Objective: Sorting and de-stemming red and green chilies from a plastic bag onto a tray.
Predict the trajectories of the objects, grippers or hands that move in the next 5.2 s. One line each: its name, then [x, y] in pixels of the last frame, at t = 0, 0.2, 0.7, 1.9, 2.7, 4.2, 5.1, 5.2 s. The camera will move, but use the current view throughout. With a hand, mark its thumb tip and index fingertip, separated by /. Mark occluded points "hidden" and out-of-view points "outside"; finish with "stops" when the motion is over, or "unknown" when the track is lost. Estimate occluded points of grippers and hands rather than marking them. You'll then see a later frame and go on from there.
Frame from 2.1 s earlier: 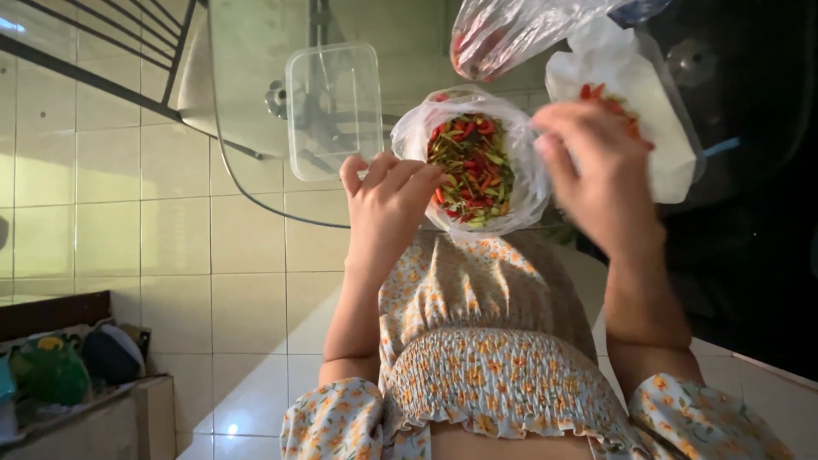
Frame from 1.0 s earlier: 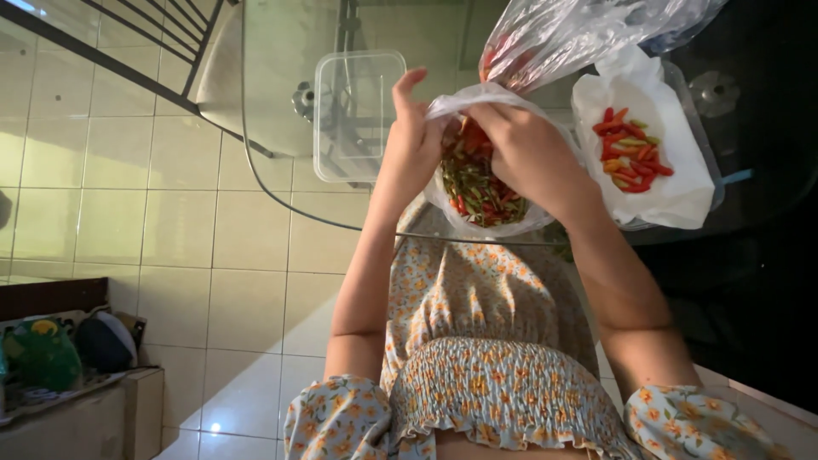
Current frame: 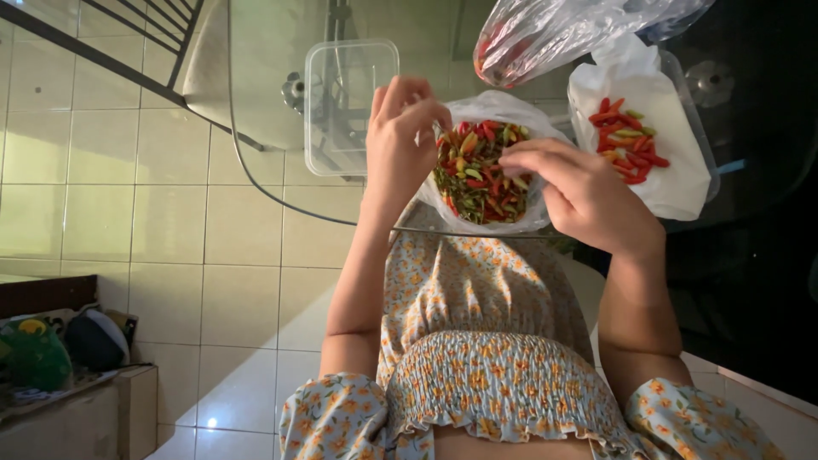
handful of mostly red chilies: hidden hidden [523, 180] [489, 190] [508, 171] [500, 169] [542, 183] [539, 189]
left hand: [425, 129]/[443, 117] [436, 142]/[449, 106] [500, 189]/[514, 165] [457, 182]/[455, 177] [472, 168]/[472, 159] [465, 168]/[467, 162] [490, 192]/[493, 178] [487, 192]/[491, 186]
right hand: [548, 179]/[509, 158] [535, 177]/[520, 160] [527, 190]/[535, 174] [476, 194]/[481, 179] [488, 177]/[497, 158] [484, 173]/[487, 158] [523, 187]/[521, 177] [517, 193]/[518, 178]

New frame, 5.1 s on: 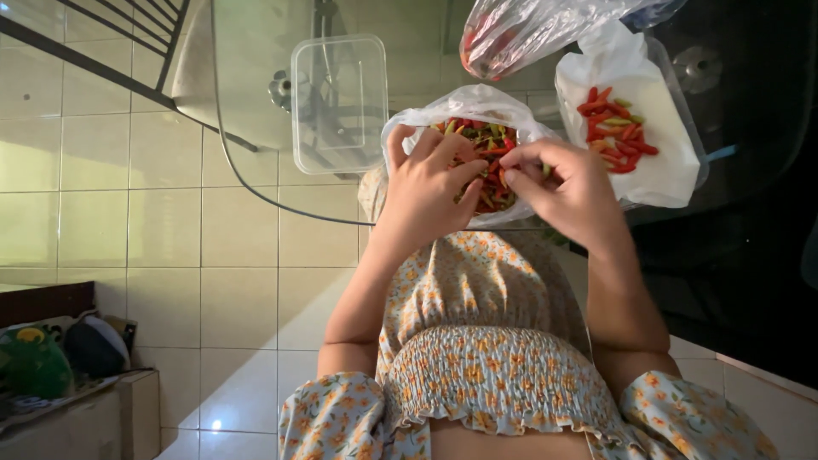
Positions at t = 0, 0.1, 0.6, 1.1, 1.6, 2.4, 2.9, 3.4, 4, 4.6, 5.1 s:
handful of mostly red chilies: [530, 171] [528, 177] [506, 170] [533, 167] [524, 161] [507, 152] [491, 162] [498, 161] [517, 142] [548, 156] [530, 180]
left hand: [478, 182]/[482, 167] [476, 182]/[479, 176] [481, 167]/[479, 163] [482, 182]/[485, 180] [470, 189]/[477, 169] [468, 170]/[466, 162] [476, 169]/[474, 161] [475, 174]/[481, 164] [480, 163]/[481, 154] [478, 170]/[473, 165] [491, 171]/[504, 149]
right hand: [512, 176]/[510, 166] [506, 181]/[507, 166] [491, 180]/[501, 158] [536, 145]/[525, 158] [546, 159]/[532, 154] [499, 161]/[497, 128] [490, 159]/[497, 152] [492, 160]/[492, 160] [482, 161]/[494, 148] [519, 154]/[520, 159] [513, 180]/[519, 165]

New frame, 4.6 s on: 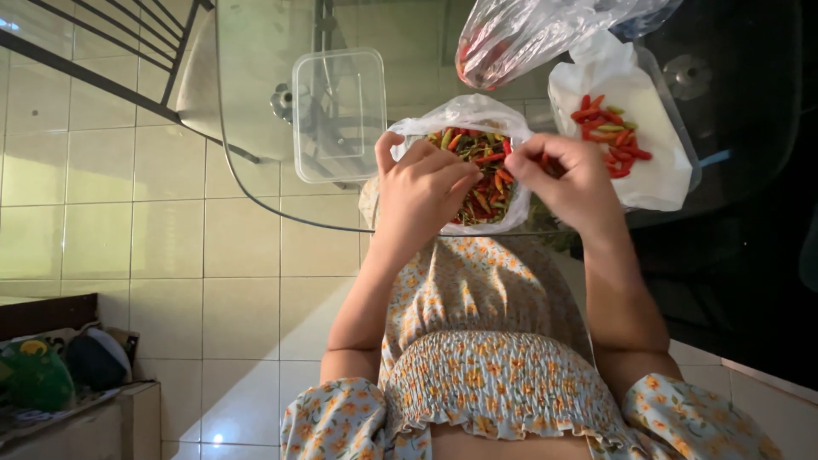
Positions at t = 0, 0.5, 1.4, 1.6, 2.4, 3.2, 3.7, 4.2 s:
handful of mostly red chilies: [543, 161] [526, 185] [526, 158] [518, 167] [559, 163] [606, 104] stops
left hand: [475, 176]/[471, 171] [489, 177]/[501, 155] [474, 164]/[473, 160] [466, 168]/[470, 163] [501, 182]/[502, 172] [459, 167]/[462, 156] [472, 183]/[468, 171] [475, 192]/[487, 174]
right hand: [515, 160]/[517, 164] [510, 185]/[516, 170] [535, 136]/[522, 154] [533, 146]/[504, 154] [554, 157]/[542, 166] [562, 126]/[563, 111] [537, 207]/[536, 171] [504, 197]/[517, 184]

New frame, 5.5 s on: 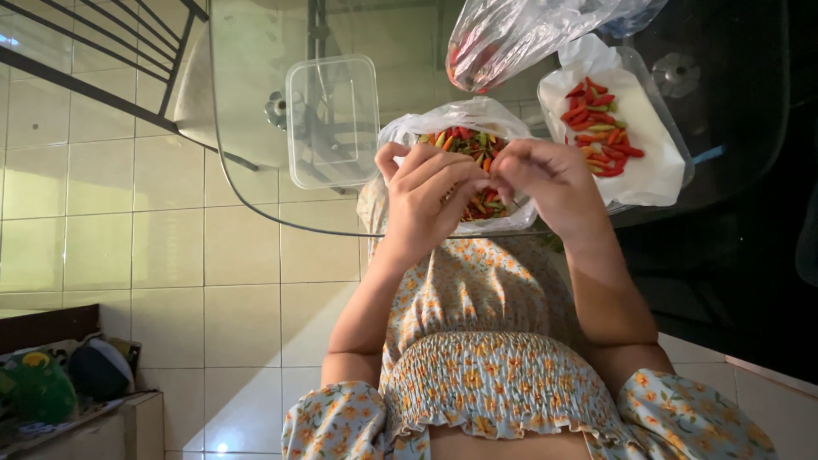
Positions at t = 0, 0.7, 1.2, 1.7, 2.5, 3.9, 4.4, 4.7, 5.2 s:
handful of red, orange and green chilies: [498, 175] [500, 172] [501, 170] [527, 173] [504, 162] [500, 166] [512, 172] [509, 151] [520, 152]
left hand: [482, 180]/[479, 174] [470, 177]/[461, 171] [478, 172]/[478, 164] [487, 181]/[485, 172] [467, 182]/[492, 146] [453, 175]/[465, 158] [470, 172]/[468, 168] [469, 183]/[472, 179] [457, 179]/[451, 178]
right hand: [501, 169]/[495, 171] [516, 175]/[519, 171] [495, 183]/[498, 165] [495, 164]/[499, 157] [503, 171]/[506, 161] [487, 173]/[495, 163] [490, 173]/[492, 159] [511, 151]/[501, 160] [471, 168]/[488, 156]

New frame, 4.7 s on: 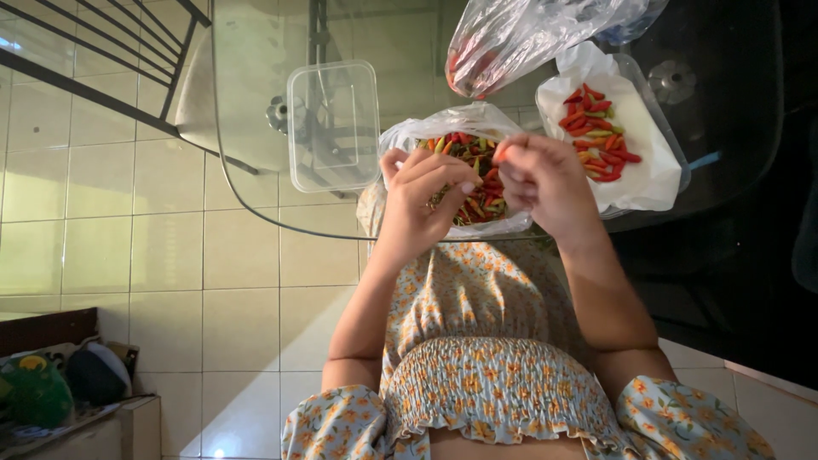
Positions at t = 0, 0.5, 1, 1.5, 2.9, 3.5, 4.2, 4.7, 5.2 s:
handful of red, orange and green chilies: [509, 155] [520, 155] [531, 155] [510, 171] hidden [506, 161] [506, 136] [450, 143] [512, 154]
left hand: [469, 186]/[472, 182] [457, 183]/[451, 181] [454, 180]/[465, 161] [462, 165]/[460, 159] [435, 150]/[425, 154] [452, 164]/[450, 159] [432, 166]/[427, 163] [421, 165]/[420, 157] [453, 170]/[451, 162]
right hand: [511, 154]/[501, 163] [471, 172]/[488, 159] [523, 139]/[517, 149] [482, 182]/[487, 156] [449, 140]/[449, 130] [470, 156]/[474, 144] [509, 115]/[491, 123] [438, 145]/[446, 142] [480, 147]/[487, 144]

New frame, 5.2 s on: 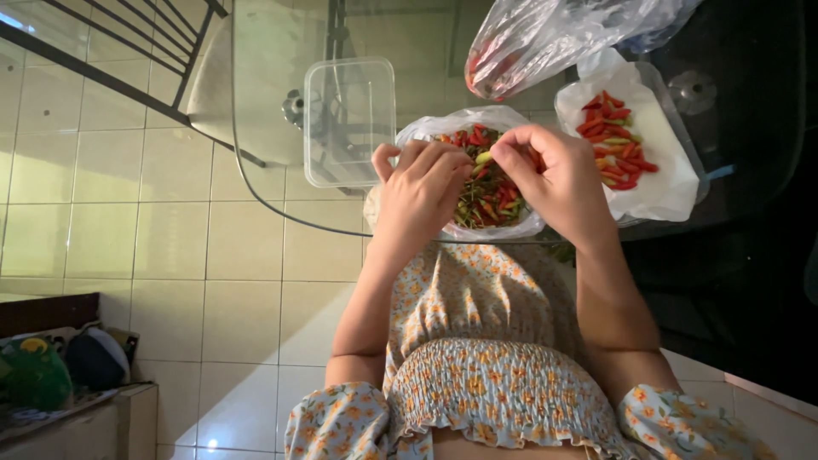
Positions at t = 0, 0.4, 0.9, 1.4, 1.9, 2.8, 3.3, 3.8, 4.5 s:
handful of red, orange and green chilies: [527, 157] [536, 185] [610, 129] stops
small orange-red chili: hidden hidden hidden hidden hidden [513, 143] [520, 149] [527, 155] [512, 151]
left hand: [468, 170]/[466, 163] [495, 190]/[499, 183] [514, 189]/[514, 185] [460, 164]/[462, 149] [486, 232]/[475, 222] [429, 161]/[374, 103] [410, 151]/[391, 91] [420, 149]/[399, 95] [463, 162]/[465, 151]
right hand: [497, 149]/[504, 147] [517, 175]/[517, 175] [620, 110]/[612, 120] [634, 107]/[638, 96] [522, 171]/[512, 156] [530, 141]/[515, 129] [449, 134]/[458, 128] [491, 154]/[492, 143] [476, 153]/[479, 152]

